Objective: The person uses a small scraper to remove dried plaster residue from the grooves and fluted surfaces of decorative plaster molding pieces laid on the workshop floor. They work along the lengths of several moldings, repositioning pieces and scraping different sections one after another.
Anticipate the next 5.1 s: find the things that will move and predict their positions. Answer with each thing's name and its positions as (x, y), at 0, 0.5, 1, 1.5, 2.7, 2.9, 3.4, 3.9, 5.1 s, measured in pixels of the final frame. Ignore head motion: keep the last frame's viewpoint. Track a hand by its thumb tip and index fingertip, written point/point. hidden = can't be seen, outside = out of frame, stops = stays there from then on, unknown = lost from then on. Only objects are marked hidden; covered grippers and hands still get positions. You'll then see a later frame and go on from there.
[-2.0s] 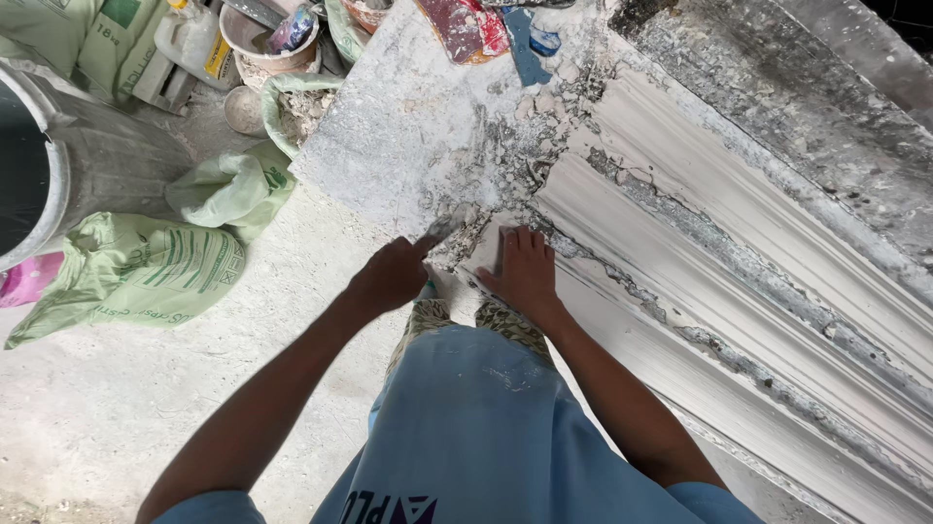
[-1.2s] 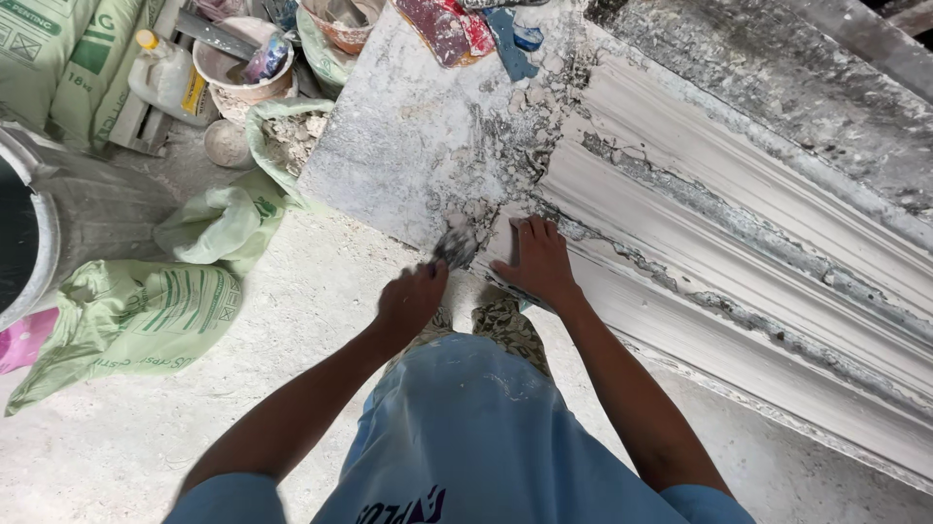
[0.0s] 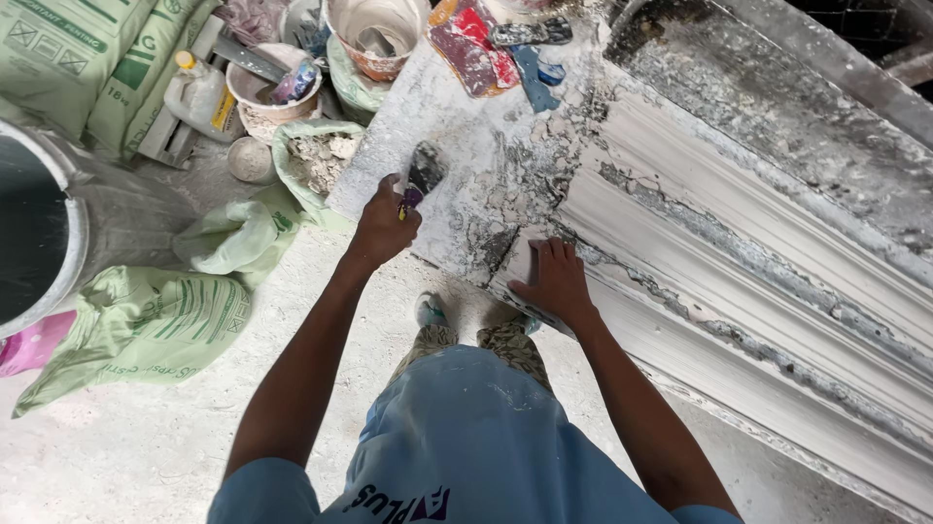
small metal scraper with purple handle: (417, 183) (367, 179) (364, 194) (515, 238) (532, 228) (536, 225) (535, 226) (537, 222) (543, 218)
left hand: (413, 215)/(400, 183) (402, 211)/(373, 172) (371, 178)/(383, 179) (516, 258)/(513, 242) (512, 257)/(515, 232) (515, 257)/(517, 231) (517, 253)/(517, 233) (528, 253)/(523, 238) (527, 243)/(527, 230)
right hand: (511, 288)/(535, 243) (515, 287)/(539, 244) (529, 272)/(550, 229) (580, 235)/(598, 201) (541, 188)/(552, 196) (551, 192)/(569, 205) (568, 208)/(581, 222) (572, 206)/(578, 201) (573, 197)/(580, 196)

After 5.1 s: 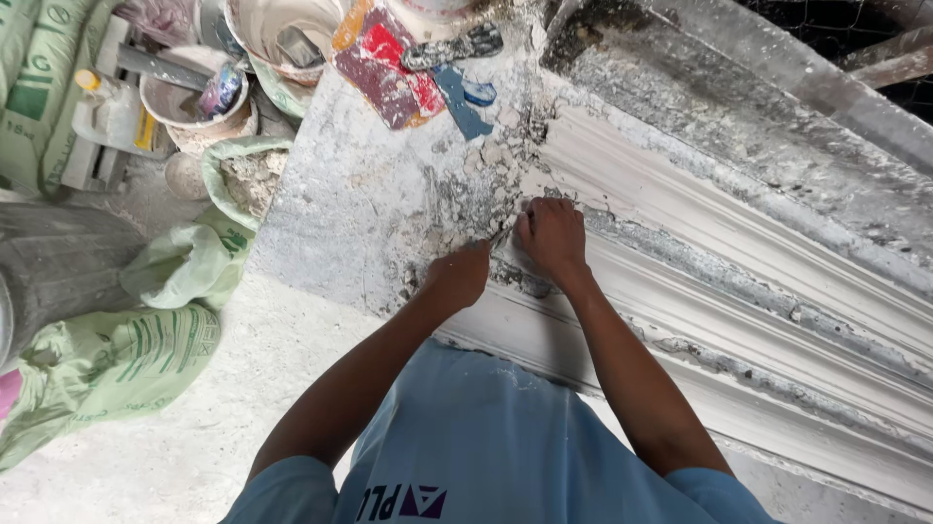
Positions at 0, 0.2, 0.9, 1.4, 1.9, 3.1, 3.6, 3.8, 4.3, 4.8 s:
small metal scraper with purple handle: (493, 242) (492, 246) (500, 235) (494, 243) (505, 227) (491, 240) (501, 194) (519, 177) stops
left hand: (477, 270)/(477, 255) (482, 268)/(478, 257) (489, 254)/(485, 252) (479, 267)/(478, 257) (486, 245)/(484, 243) (505, 211)/(495, 209) (489, 213)/(487, 208) (506, 202)/(502, 192) (523, 207)/(517, 197) (515, 203)/(509, 194)
right hand: (522, 217)/(531, 214) (524, 217)/(530, 217) (521, 219)/(527, 218) (521, 218)/(527, 222) (522, 214)/(527, 218) (523, 246)/(527, 239) (567, 203)/(563, 202) (557, 149)/(555, 138) (511, 151)/(534, 151) (535, 134)/(554, 158)

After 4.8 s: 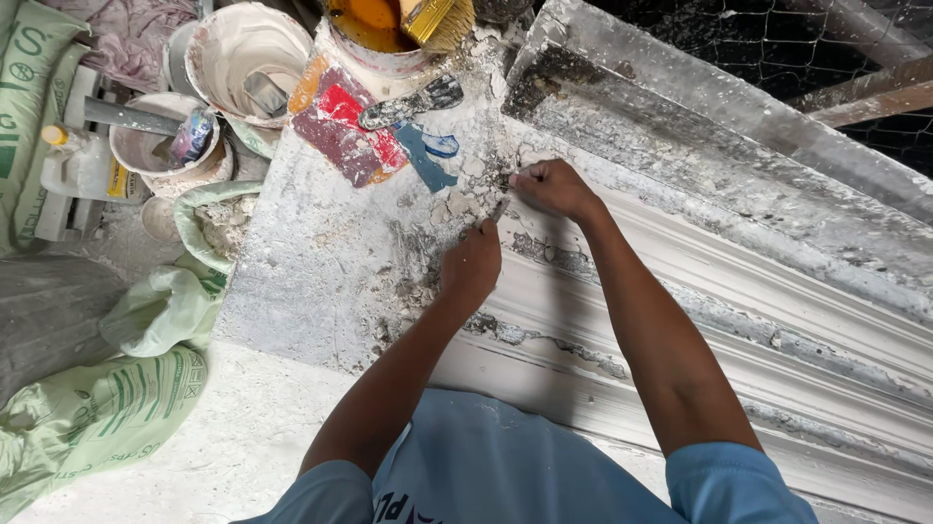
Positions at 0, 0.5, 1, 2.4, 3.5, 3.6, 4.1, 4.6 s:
small metal scraper with purple handle: (496, 215) (506, 211) (503, 210) (498, 204) (488, 211) (491, 208) (504, 201) (501, 191)
left hand: (489, 243)/(482, 234) (504, 236)/(500, 228) (493, 235)/(489, 228) (482, 230)/(477, 215) (482, 228)/(478, 208) (479, 232)/(476, 215) (488, 231)/(486, 221) (487, 210)/(487, 204)
right hand: (502, 176)/(524, 198) (517, 168)/(520, 187) (511, 174)/(520, 177) (504, 165)/(521, 181) (503, 175)/(516, 159) (505, 185)/(511, 188) (521, 194)/(523, 199) (522, 181)/(535, 184)

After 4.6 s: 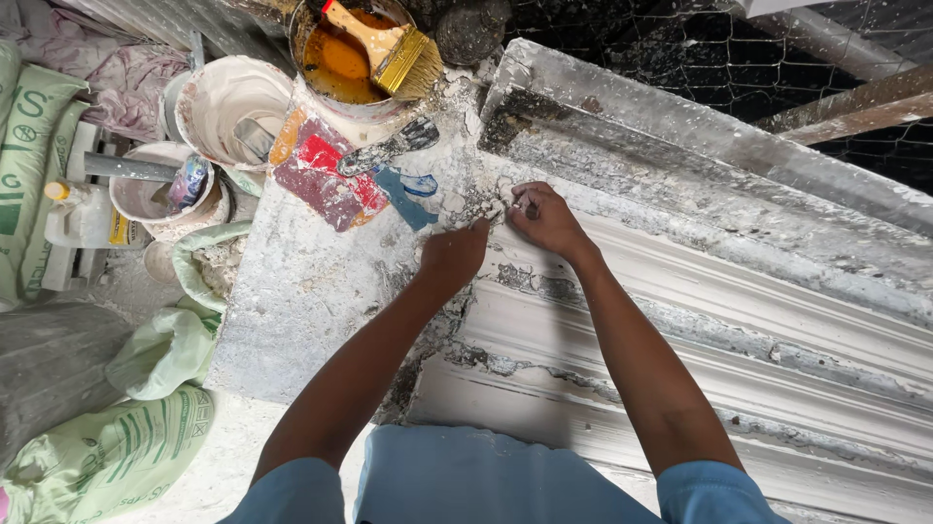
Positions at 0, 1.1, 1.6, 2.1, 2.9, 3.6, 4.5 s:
small metal scraper with purple handle: (487, 220) hidden (491, 205) (499, 195) (481, 255) (489, 239) (483, 234)
left hand: (474, 239)/(474, 233) (501, 212)/(497, 207) (480, 219)/(474, 207) (508, 216)/(496, 215) (466, 279)/(461, 264) (474, 262)/(474, 259) (473, 258)/(466, 245)
right hand: (506, 210)/(519, 212) (512, 232)/(509, 216) (513, 228)/(515, 223) (518, 224)/(522, 224) (515, 213)/(529, 222) (518, 209)/(534, 219) (496, 204)/(512, 195)

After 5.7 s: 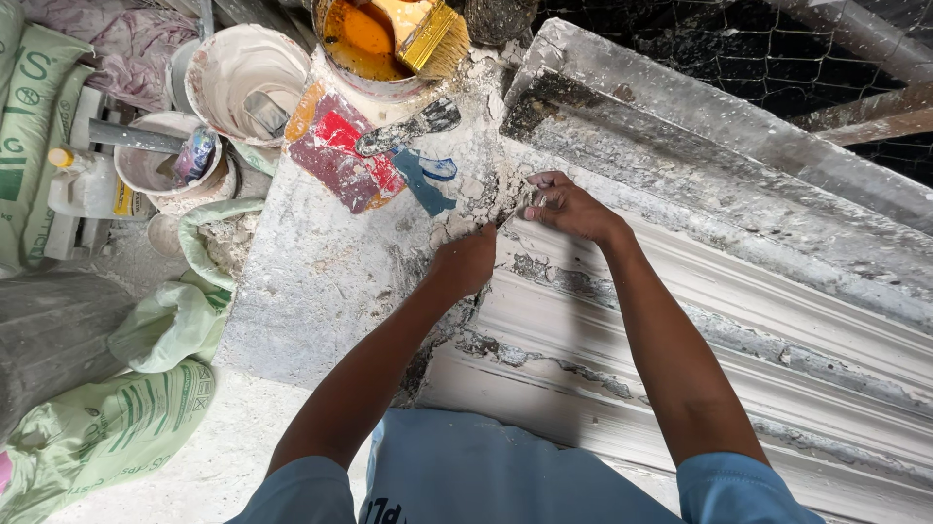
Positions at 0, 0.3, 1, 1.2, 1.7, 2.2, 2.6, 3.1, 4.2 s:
small metal scraper with purple handle: (500, 221) (505, 210) (504, 226) (505, 221) (507, 213) (519, 189) (479, 195) (442, 253) (487, 195)
left hand: (481, 254)/(481, 244) (494, 233)/(492, 222) (488, 247)/(485, 244) (491, 237)/(489, 238) (497, 229)/(495, 226) (513, 223)/(503, 204) (483, 199)/(471, 192) (430, 292)/(431, 253) (489, 200)/(487, 198)
right hand: (524, 216)/(526, 191) (524, 215)/(531, 182) (527, 216)/(530, 210) (528, 213)/(537, 212) (525, 209)/(528, 191) (524, 222)/(530, 219) (526, 211)/(533, 211) (562, 225)/(563, 212) (578, 302)/(577, 285)

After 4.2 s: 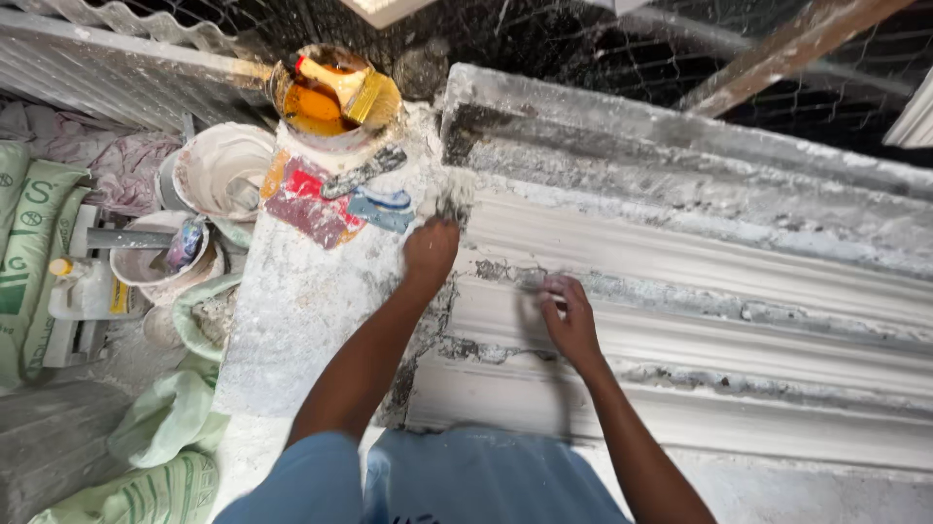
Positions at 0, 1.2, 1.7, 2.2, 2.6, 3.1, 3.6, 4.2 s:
small metal scraper with purple handle: (445, 220) (221, 339) (254, 339) (343, 353) (451, 336) (549, 381) (554, 369) (484, 351)
left hand: (447, 224)/(445, 223) (258, 346)/(230, 330) (257, 340)/(249, 325) (356, 365)/(358, 346) (478, 357)/(456, 323) (533, 402)/(522, 371) (526, 383)/(522, 366) (465, 370)/(462, 363)
right hand: (542, 296)/(539, 282) (441, 325)/(436, 321) (439, 327)/(432, 320) (495, 330)/(494, 334) (509, 364)/(495, 342) (561, 395)/(552, 367) (568, 384)/(550, 360) (499, 364)/(485, 345)

